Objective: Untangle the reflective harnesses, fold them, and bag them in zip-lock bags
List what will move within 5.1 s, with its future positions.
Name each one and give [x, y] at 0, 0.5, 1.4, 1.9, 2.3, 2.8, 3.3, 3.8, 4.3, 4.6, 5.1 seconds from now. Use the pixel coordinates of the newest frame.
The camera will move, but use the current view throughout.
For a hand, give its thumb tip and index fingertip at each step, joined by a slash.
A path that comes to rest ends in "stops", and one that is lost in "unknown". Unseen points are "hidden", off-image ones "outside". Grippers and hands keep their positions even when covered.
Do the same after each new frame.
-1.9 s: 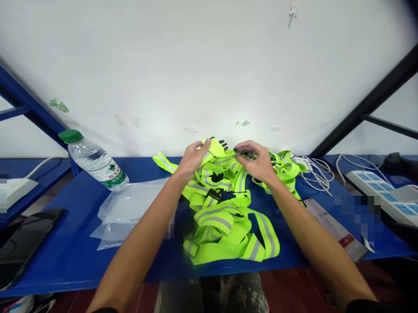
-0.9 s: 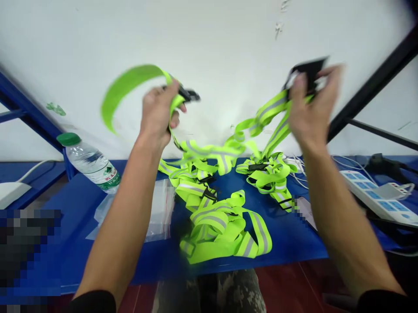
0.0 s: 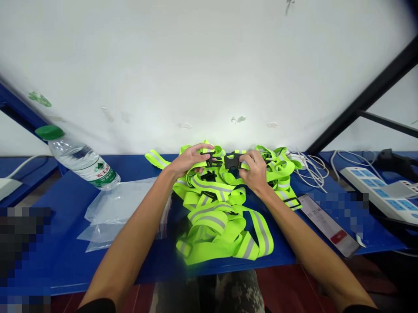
neon yellow reflective harness: [223, 167] [224, 166] [225, 170] [229, 162] [229, 136] [233, 141] [241, 126] [257, 123] [283, 89] [275, 117] [271, 50]
left hand: [215, 157]/[216, 150] [216, 158]/[216, 148] [223, 159]/[214, 145] [221, 176]/[221, 144] [190, 117]/[185, 111] [174, 128]/[177, 129] [173, 125]/[162, 125] [187, 119]/[193, 119] [208, 54]/[207, 66] [205, 83]/[185, 108] [174, 45]/[169, 65]
right hand: [245, 167]/[239, 163] [244, 167]/[239, 164] [243, 172]/[238, 167] [251, 160]/[242, 148] [293, 119]/[294, 112] [317, 96]/[312, 116] [323, 102]/[332, 99] [333, 90]/[348, 78] [396, 53]/outside [364, 83]/[380, 70] [393, 49]/outside

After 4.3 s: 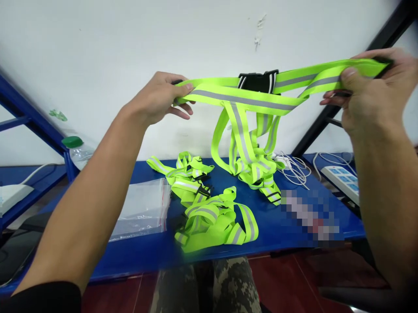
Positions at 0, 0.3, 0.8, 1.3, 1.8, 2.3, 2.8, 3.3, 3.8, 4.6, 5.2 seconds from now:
neon yellow reflective harness: [251, 106] [247, 126] [236, 85] [219, 183] [223, 184] [215, 182] [223, 195] [218, 200] [213, 196] [210, 191] [211, 202]
neon yellow reflective harness: [216, 223] [216, 223] [216, 223] [216, 223] [218, 228] [255, 175] [253, 173] [251, 171] [251, 171] [251, 171] hidden
neon yellow reflective harness: [186, 178] [186, 178] [186, 178] [186, 178] [186, 178] [186, 178] [186, 178] [177, 174] [208, 114] [247, 153] [247, 153]
left hand: [196, 87]/[196, 93] [194, 105]/[181, 121] [173, 85]/[169, 94] [201, 195]/[202, 176] [216, 195]/[218, 184] [211, 191]/[217, 184] [218, 210]/[224, 196] [223, 219]/[222, 202] [210, 212]/[211, 197] [219, 215]/[222, 200] [219, 226]/[222, 209]
right hand: [323, 82]/[334, 71] [307, 101]/[315, 93] [312, 82]/[327, 68] [248, 175]/[247, 173] [210, 245]/[204, 220] [267, 146]/[268, 146] unknown

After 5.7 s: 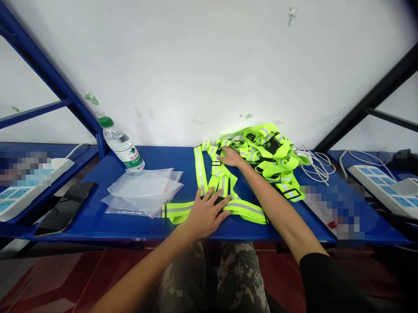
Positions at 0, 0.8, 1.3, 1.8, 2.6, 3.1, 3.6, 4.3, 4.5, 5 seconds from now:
neon yellow reflective harness: [216, 187] [218, 177] [219, 176] [214, 171] [219, 173] [218, 173] [219, 171] [218, 175] stops
left hand: [229, 213]/[233, 198] [227, 196]/[230, 182] [229, 191]/[231, 182] [223, 182]/[218, 173] [211, 196]/[219, 177] [206, 178]/[215, 169] [225, 184]/[226, 177] [223, 204]/[221, 185] [221, 200]/[223, 185] [225, 203]/[221, 182]
right hand: [218, 157]/[220, 149] [245, 199]/[256, 196] [254, 174]/[259, 166] [222, 186]/[215, 179] [227, 193]/[222, 187] [231, 191]/[225, 187] [229, 196]/[224, 190] [225, 201]/[225, 194] [225, 203]/[224, 193] [226, 192]/[223, 185]

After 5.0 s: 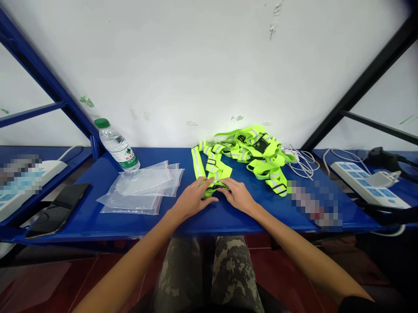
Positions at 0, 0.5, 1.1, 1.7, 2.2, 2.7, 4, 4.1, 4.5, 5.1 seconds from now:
left hand: [218, 198]/[214, 179] [209, 179]/[207, 186] [212, 176]/[209, 177] [211, 176]/[209, 178] [209, 170]/[208, 180] [209, 170]/[210, 172] [206, 169]/[207, 176] [207, 168]/[207, 175] [210, 169]/[210, 171] [211, 171]/[211, 168]
right hand: [219, 189]/[216, 183] [219, 184]/[217, 183] [218, 191]/[216, 186] [219, 189]/[215, 182] [221, 179]/[217, 176] [218, 175]/[219, 185] [211, 180]/[212, 182] [214, 176]/[213, 180] [215, 170]/[216, 181] [210, 198]/[210, 182]

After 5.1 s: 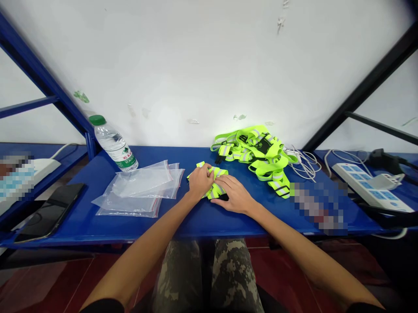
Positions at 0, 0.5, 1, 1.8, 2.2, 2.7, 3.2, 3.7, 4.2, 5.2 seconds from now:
neon yellow reflective harness: [213, 183] [212, 179] [213, 179] [212, 174] [213, 176] [216, 176] [218, 174] [226, 167] [221, 174] [225, 175]
clear zip-lock bag: [142, 178] [142, 178] [142, 178] [142, 178] [142, 178] [142, 178] [174, 168] [189, 161] [190, 159] [199, 150]
clear zip-lock bag: hidden hidden hidden [155, 185] [155, 185] [155, 185] [155, 180] [164, 177] stops
left hand: [212, 172]/[211, 169] [206, 173]/[207, 175] [204, 163]/[203, 162] [204, 162]/[200, 163] [203, 162]/[202, 164] [202, 160]/[197, 153] [194, 174]/[200, 160] [203, 174]/[207, 159] [206, 161]/[204, 154] [215, 169]/[217, 162]
right hand: [211, 201]/[211, 183] [214, 186]/[213, 178] [211, 169]/[212, 171] [207, 178]/[212, 174] [207, 178]/[209, 169] [209, 175]/[212, 167] [216, 173]/[219, 165] [225, 164]/[227, 161] [219, 173]/[220, 168] [219, 172]/[222, 164]

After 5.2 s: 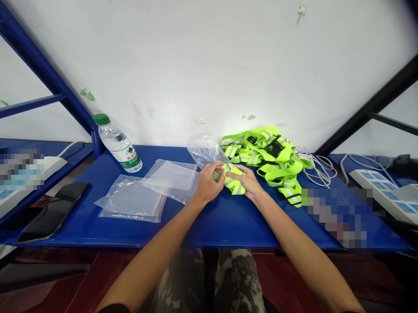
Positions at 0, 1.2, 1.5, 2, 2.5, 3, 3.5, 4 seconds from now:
neon yellow reflective harness: [233, 179] [233, 176] [234, 171] [238, 171] [235, 170] [234, 172] [236, 171] [235, 174]
clear zip-lock bag: [206, 152] [210, 159] [210, 160] [209, 162] [210, 159] [207, 160] [209, 160] [207, 163]
left hand: [222, 173]/[225, 165] [216, 176]/[216, 161] [217, 170]/[212, 159] [221, 177]/[222, 164] [218, 172]/[221, 168] [220, 171]/[217, 167] [220, 171]/[220, 175] [226, 176]/[224, 178]
right hand: [226, 176]/[230, 166] [234, 168]/[235, 168] [236, 168]/[234, 166] [238, 165]/[236, 163] [236, 167]/[238, 165] [234, 167]/[235, 166] stops

